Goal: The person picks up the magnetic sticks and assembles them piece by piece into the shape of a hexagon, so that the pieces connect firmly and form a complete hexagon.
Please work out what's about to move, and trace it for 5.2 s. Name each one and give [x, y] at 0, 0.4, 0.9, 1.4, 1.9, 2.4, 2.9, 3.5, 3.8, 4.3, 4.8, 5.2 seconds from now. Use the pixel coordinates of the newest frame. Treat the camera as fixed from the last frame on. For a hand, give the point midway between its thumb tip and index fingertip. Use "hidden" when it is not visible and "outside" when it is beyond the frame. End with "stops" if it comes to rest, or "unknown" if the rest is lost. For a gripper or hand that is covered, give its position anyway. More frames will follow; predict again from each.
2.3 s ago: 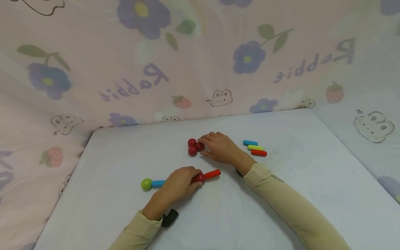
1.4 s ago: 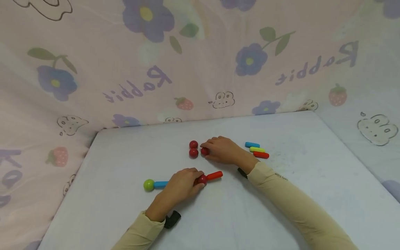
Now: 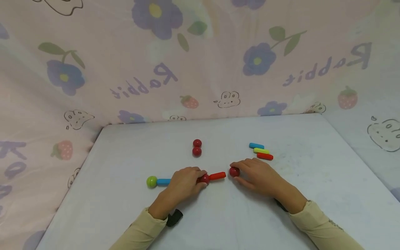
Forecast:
chain of magnetic sticks and balls: [188, 181] [187, 180] [187, 180] [190, 179] [192, 178] [194, 172] [194, 173] [189, 176] [186, 176] stops
red magnetic ball: [234, 172] [234, 172] [232, 172] [231, 174] [233, 174] [234, 171] [234, 171] [224, 173] stops
red magnetic stick: [265, 156] [265, 156] [265, 156] [265, 156] [265, 156] [265, 156] [265, 156] [265, 156] [264, 157] [263, 158] [263, 159] [255, 162]
left hand: [208, 182] [208, 181] [208, 181] [209, 180] [208, 178] [198, 175] [211, 176] [207, 179] [205, 177] [203, 176] [201, 176] [200, 176]
right hand: [235, 175] [236, 175] [235, 175] [233, 177] [235, 177] [236, 174] [236, 175] [268, 157] [267, 160] [266, 160] [266, 161] [258, 165]

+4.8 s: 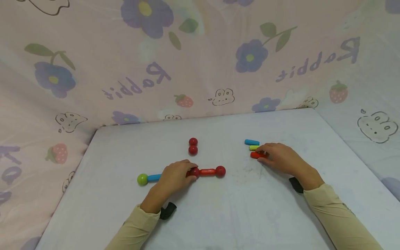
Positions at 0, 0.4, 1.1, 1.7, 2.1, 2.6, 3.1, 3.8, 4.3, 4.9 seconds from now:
red magnetic stick: [258, 156] [250, 159] [237, 166] [235, 167] [232, 169] [233, 169] [233, 170] [231, 171] [230, 173] [229, 174]
right hand: [261, 158] [253, 161] [240, 169] [236, 171] [235, 172] [236, 173] [234, 175] [235, 175] [233, 176] [230, 174]

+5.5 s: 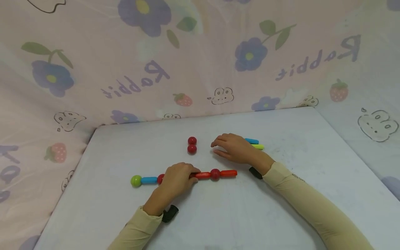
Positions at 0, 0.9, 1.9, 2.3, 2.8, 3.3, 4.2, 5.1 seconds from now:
red magnetic ball: [192, 149] [194, 149] [200, 151] [206, 151] [227, 148] [234, 149] [244, 164] [243, 171]
right hand: [215, 152] [197, 150] [200, 154] [207, 154] [227, 151] [235, 152] [246, 168] [245, 175]

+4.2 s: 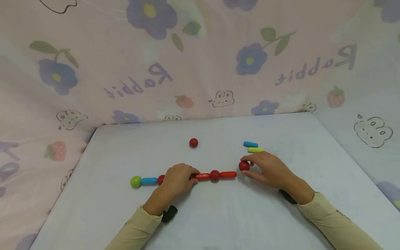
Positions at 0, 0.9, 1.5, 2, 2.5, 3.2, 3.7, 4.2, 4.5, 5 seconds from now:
red magnetic ball: [244, 166] [243, 172] [241, 173] [241, 175] [241, 175] [241, 175] [241, 175] [241, 175] [241, 175] [237, 173]
yellow-green magnetic stick: [255, 149] [255, 149] [255, 149] [255, 149] [255, 149] [256, 154] [258, 158] [258, 158] [256, 159] [254, 161]
right hand: [246, 169] [244, 176] [242, 178] [243, 177] [257, 161] [261, 159] [261, 161] [261, 161] [259, 162] [256, 164]

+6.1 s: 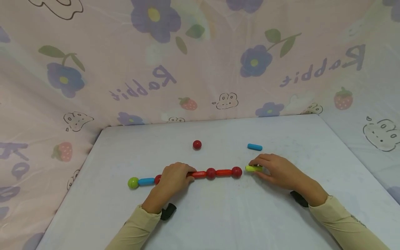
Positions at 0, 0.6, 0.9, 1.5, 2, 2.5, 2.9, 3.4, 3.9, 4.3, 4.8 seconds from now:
red magnetic ball: [197, 145] [197, 145] [197, 145] [197, 145] [197, 145] [197, 145] [197, 145] [197, 145] [199, 146] [202, 148] [204, 150]
left hand: [197, 178] [197, 178] [197, 178] [202, 176] [213, 178] stops
right hand: [256, 172] [254, 173] [252, 174] [252, 175] [253, 174] [235, 157] [213, 148] [200, 146] [199, 149] [202, 151] [204, 153]

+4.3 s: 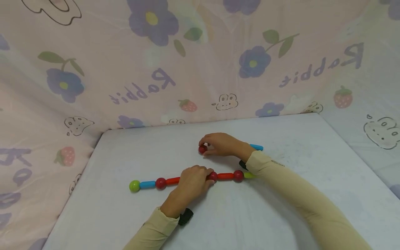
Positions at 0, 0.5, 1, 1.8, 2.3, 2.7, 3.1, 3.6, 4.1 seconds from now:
red magnetic ball: [202, 149] [205, 152] [216, 145] [245, 155] [259, 162] [260, 165] [261, 169] stops
right hand: [203, 152] [205, 155] [217, 150] [247, 160] [262, 166] [263, 168] [262, 172] stops

